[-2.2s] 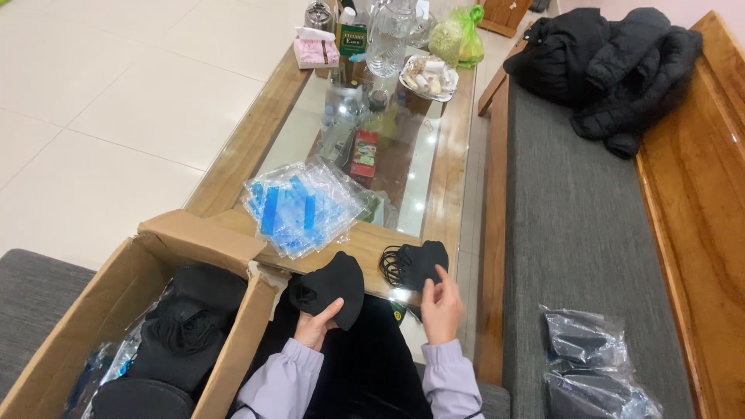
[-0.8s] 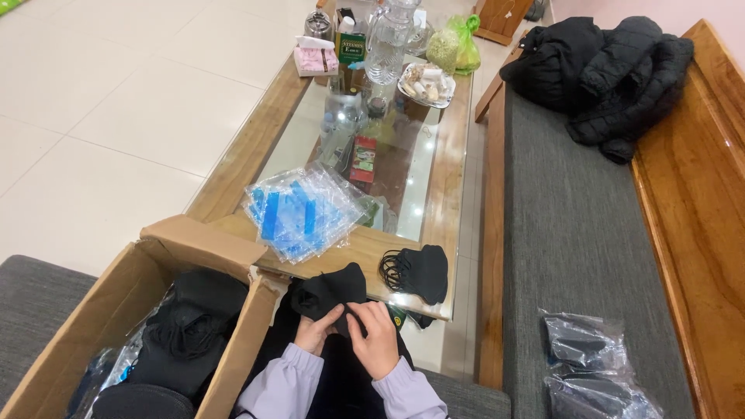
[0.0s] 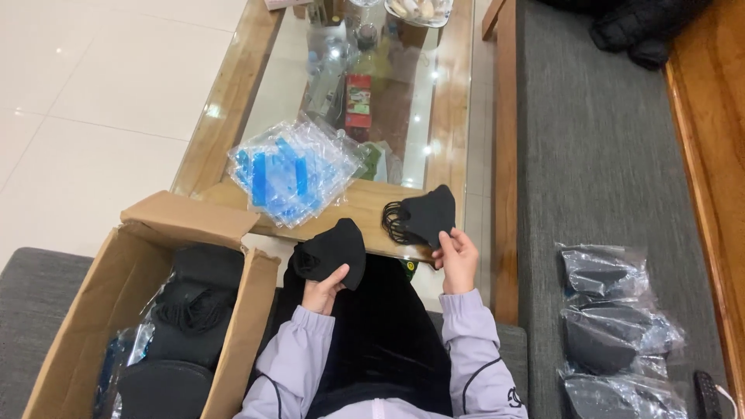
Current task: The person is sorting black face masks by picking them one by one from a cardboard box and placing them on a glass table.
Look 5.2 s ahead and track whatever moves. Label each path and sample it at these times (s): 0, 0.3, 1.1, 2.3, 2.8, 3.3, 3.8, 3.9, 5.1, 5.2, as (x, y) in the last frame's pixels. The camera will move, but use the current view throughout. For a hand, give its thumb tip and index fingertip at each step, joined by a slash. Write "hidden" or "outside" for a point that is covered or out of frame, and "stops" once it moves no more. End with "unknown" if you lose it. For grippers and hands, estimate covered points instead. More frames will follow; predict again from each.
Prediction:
bundle of black face masks: (329, 254) (330, 254) (332, 257) (346, 268) (334, 260) (332, 256) (333, 258) (334, 259) (371, 261) (369, 261)
black face mask: hidden hidden hidden hidden (344, 251) (347, 250) (426, 220) (426, 221) (430, 211) (430, 211)
left hand: (349, 267)/(336, 248) (350, 268)/(335, 249) (347, 271)/(339, 251) (361, 279)/(357, 261) (351, 269)/(347, 256) (356, 271)/(344, 253) (353, 272)/(338, 253) (354, 272)/(336, 253) (381, 275)/(377, 259) (381, 275)/(376, 261)
right hand: (442, 234)/(444, 231) (442, 236)/(454, 226) (441, 235)/(446, 222) (364, 253)/(368, 232) (356, 267)/(356, 257) (381, 257)/(374, 253) (444, 239)/(451, 234) (447, 239)/(456, 231) (394, 255)/(402, 223) (392, 255)/(401, 219)

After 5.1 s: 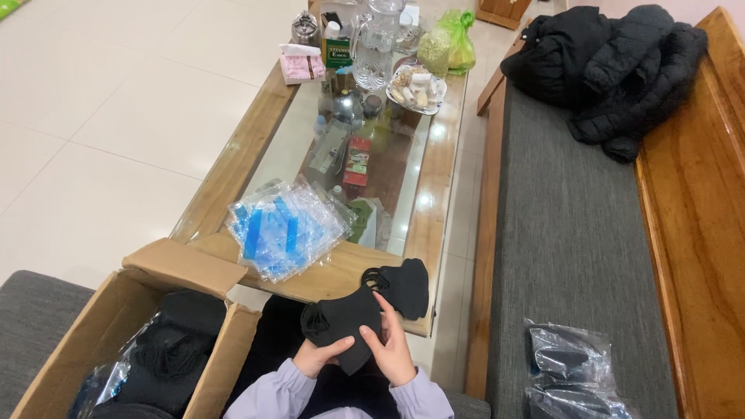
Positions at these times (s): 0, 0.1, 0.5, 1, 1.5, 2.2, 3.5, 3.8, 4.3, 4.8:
bundle of black face masks: (342, 326) (340, 326) (337, 335) (326, 316) (304, 311) (312, 313) (334, 323) (336, 327) (327, 324) (319, 316)
black face mask: hidden hidden hidden (338, 308) (400, 284) stops
left hand: (351, 340)/(350, 322) (350, 340)/(348, 324) (351, 346)/(348, 324) (344, 333)/(339, 327) (327, 322)/(308, 310) (327, 324)/(318, 309) (344, 334)/(341, 315) (347, 339)/(343, 315) (342, 334)/(336, 313) (339, 331)/(333, 319)
right hand: (362, 325)/(374, 293) (360, 324)/(373, 290) (364, 318)/(361, 314) (355, 331)/(351, 325) (410, 304)/(413, 297) (402, 292)/(424, 271) (352, 316)/(364, 287) (359, 312)/(360, 294) (353, 318)/(356, 309) (355, 322)/(351, 317)

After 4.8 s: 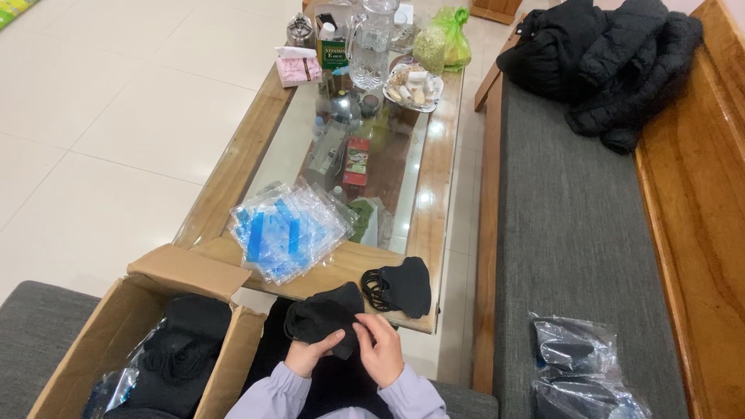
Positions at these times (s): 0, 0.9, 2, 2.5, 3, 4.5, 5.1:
bundle of black face masks: (322, 319) (307, 310) (324, 317) (338, 322) (339, 333) (327, 318) (304, 314)
black face mask: (335, 306) (400, 285) (399, 284) (404, 286) (404, 286) (404, 286) hidden
black face mask: hidden hidden hidden hidden hidden (338, 311) (401, 285)
left hand: (342, 333)/(336, 321) (323, 325)/(309, 305) (337, 329)/(331, 312) (349, 336)/(344, 317) (350, 344)/(346, 321) (348, 335)/(338, 327) (327, 328)/(314, 319)
right hand: (358, 324)/(354, 319) (420, 294)/(426, 284) (415, 295)/(420, 280) (364, 319)/(376, 286) (364, 317)/(364, 296) (364, 326)/(361, 325) (421, 297)/(422, 292)

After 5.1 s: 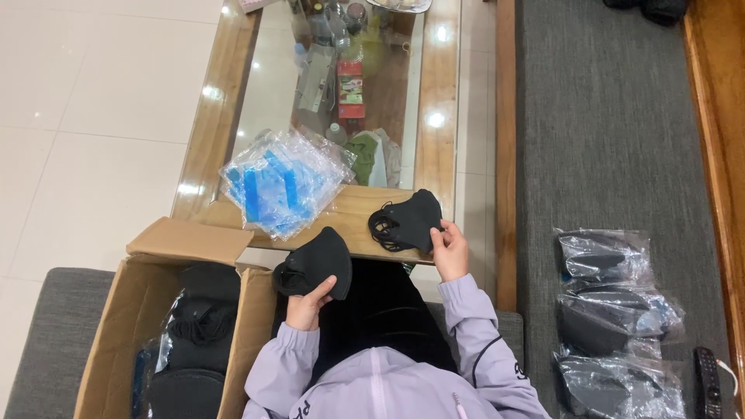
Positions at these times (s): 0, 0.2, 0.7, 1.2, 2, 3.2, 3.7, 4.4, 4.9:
bundle of black face masks: (314, 265) (318, 264) (329, 261) (339, 263) (355, 276) (332, 269) (325, 267) (333, 269) (338, 271)
black face mask: hidden hidden hidden hidden hidden (363, 262) (413, 220) stops
left hand: (340, 277)/(326, 269) (337, 278)/(324, 262) (348, 275)/(339, 263) (355, 275)/(350, 264) (366, 283)/(360, 265) (358, 280)/(342, 272) (349, 280)/(333, 267) (349, 282)/(340, 268) (353, 284)/(346, 268)
right hand: (435, 230)/(435, 225) (434, 230)/(441, 220) (413, 237)/(421, 210) (414, 236)/(421, 211) (373, 262)/(375, 235) (389, 261)/(388, 262) (435, 233)/(437, 220) (417, 238)/(427, 212) (416, 236)/(427, 210)

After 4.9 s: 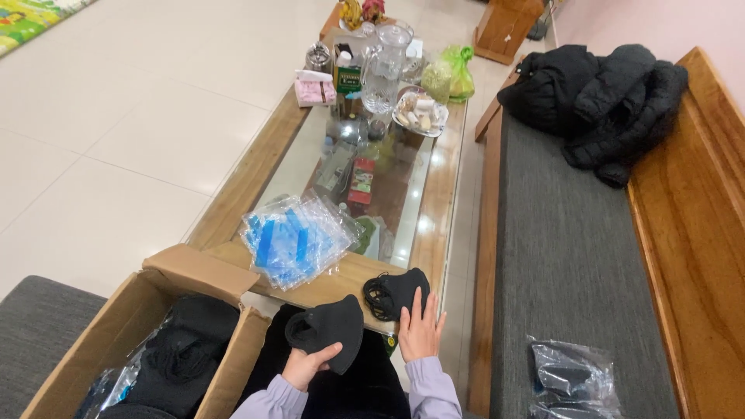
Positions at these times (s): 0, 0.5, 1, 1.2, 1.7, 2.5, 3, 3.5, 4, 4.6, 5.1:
bundle of black face masks: (326, 331) (339, 339) (339, 348) (331, 343) (320, 330) (312, 329) (315, 329) (319, 334) (322, 339) (327, 327) (324, 333)
black face mask: hidden hidden hidden (342, 332) (336, 320) (404, 296) stops
left hand: (339, 345)/(333, 330) (351, 352)/(346, 331) (352, 358)/(347, 338) (345, 352)/(340, 335) (338, 340)/(331, 330) (337, 343)/(315, 329) (332, 346)/(318, 327) (332, 350)/(326, 333) (329, 350)/(327, 334) (337, 339)/(335, 319) (336, 341)/(333, 323)
right hand: (405, 310)/(418, 288) (363, 325)/(372, 297) (361, 328)/(361, 324) (357, 332)/(359, 323) (350, 344)/(351, 340) (412, 314)/(414, 310) (425, 311)/(429, 304) (412, 312)/(422, 297) (413, 313)/(425, 301) (357, 321)/(359, 303) (340, 320)/(341, 300)

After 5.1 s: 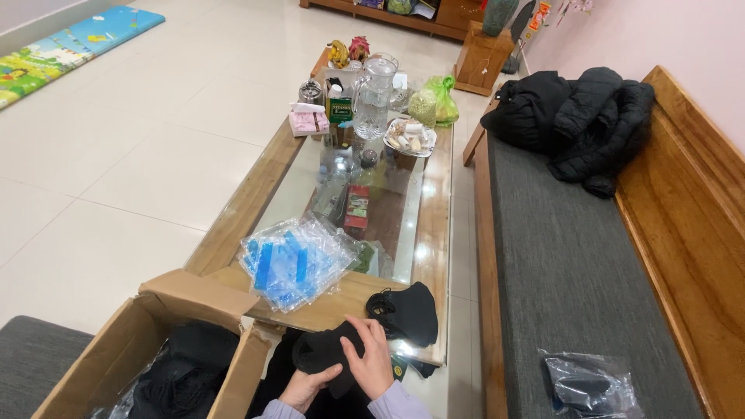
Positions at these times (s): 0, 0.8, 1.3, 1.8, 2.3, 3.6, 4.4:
bundle of black face masks: (328, 355) (319, 346) (319, 349) (314, 346) (316, 347) (330, 353) (327, 360)
black face mask: hidden (331, 336) (334, 340) (406, 309) stops
left hand: (341, 365)/(337, 347) (333, 359)/(331, 344) (335, 366)/(329, 342) (332, 362)/(318, 338) (330, 362)/(326, 341) (338, 367)/(336, 349) (338, 370)/(336, 349)
right hand: (344, 338)/(344, 317) (342, 358)/(342, 353) (367, 344)/(359, 341) (421, 325)/(427, 315) (422, 328)/(433, 312) (351, 353)/(361, 323) (345, 342)/(348, 340)

